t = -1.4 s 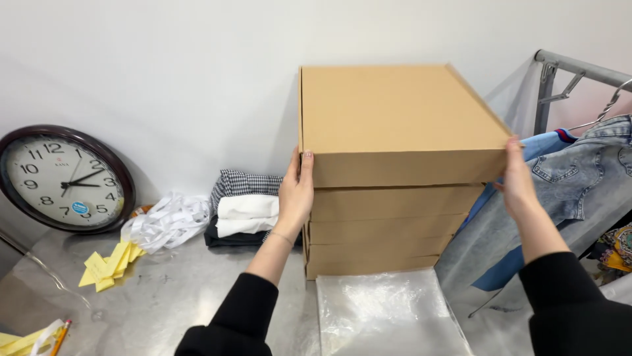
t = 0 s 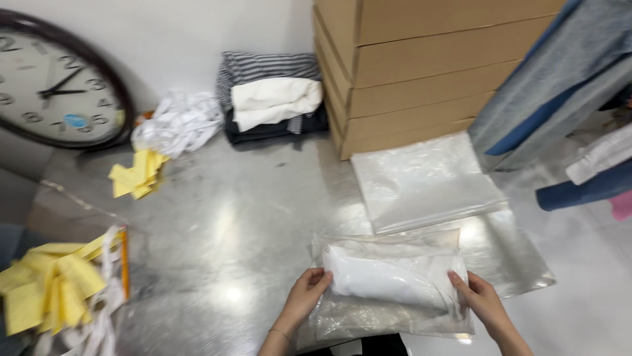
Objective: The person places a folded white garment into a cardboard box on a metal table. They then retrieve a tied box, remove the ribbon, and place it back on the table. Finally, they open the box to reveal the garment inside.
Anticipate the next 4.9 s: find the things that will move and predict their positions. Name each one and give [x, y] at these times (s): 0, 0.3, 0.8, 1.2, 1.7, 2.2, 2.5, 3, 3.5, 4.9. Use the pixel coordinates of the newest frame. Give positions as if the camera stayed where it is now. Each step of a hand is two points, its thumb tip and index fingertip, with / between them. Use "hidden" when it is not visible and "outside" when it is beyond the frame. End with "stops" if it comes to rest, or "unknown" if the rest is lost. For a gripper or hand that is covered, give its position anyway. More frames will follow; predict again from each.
folded white garment: [387, 276] [316, 274] [281, 259] [267, 200] [264, 197] [264, 197] [264, 197] [264, 197] [264, 197] [379, 295]
clear plastic bag: [390, 287] [328, 283] [299, 265] [292, 238] [286, 229] [287, 221] [290, 215] [296, 211] [313, 235] [256, 250]
left hand: [330, 274]/[328, 272] [258, 302]/[242, 283] [266, 298]/[262, 293] [227, 146]/[226, 148] [325, 319]/[324, 292] [331, 301]/[329, 296] [290, 307]/[292, 303] [278, 303]/[276, 300] [333, 307]/[330, 310] [142, 255]/[165, 248]
right hand: [452, 273]/[447, 283] [369, 259]/[374, 273] [348, 227]/[340, 240] [339, 258]/[340, 243] [345, 271]/[344, 255] [343, 305]/[342, 283] [347, 294]/[346, 288] [361, 277]/[362, 270] [292, 231]/[298, 220] [404, 306]/[386, 278]

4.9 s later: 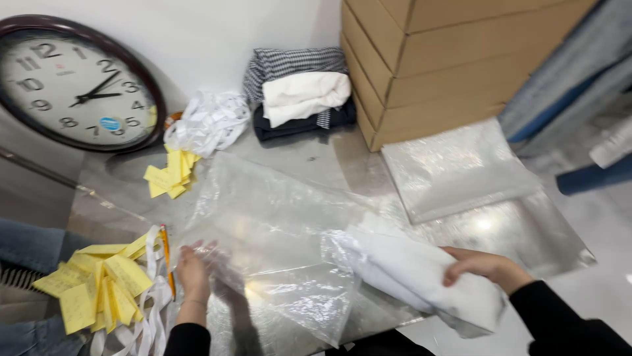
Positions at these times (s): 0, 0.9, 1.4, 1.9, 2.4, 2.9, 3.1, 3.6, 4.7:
folded white garment: [420, 274] [338, 170] [292, 44] [290, 59] stops
clear plastic bag: [281, 242] [301, 227] [301, 227] [301, 227] [301, 227] [288, 221] [302, 224] [321, 224] [323, 247]
left hand: [183, 247]/[202, 240] [324, 136]/[303, 155] [275, 35]/[274, 67] [268, 82]/[264, 92] [273, 314]/[259, 308] [329, 290]/[318, 293] [318, 293]/[317, 294] [216, 317]/[228, 309] [320, 280]/[305, 255]
right hand: [448, 283]/[424, 258] [351, 190]/[333, 160] [311, 52]/[315, 25] [331, 94]/[329, 77] [364, 258]/[371, 260] [346, 288]/[349, 299] [381, 281]/[385, 285] [408, 258]/[415, 266] [341, 266]/[336, 239]

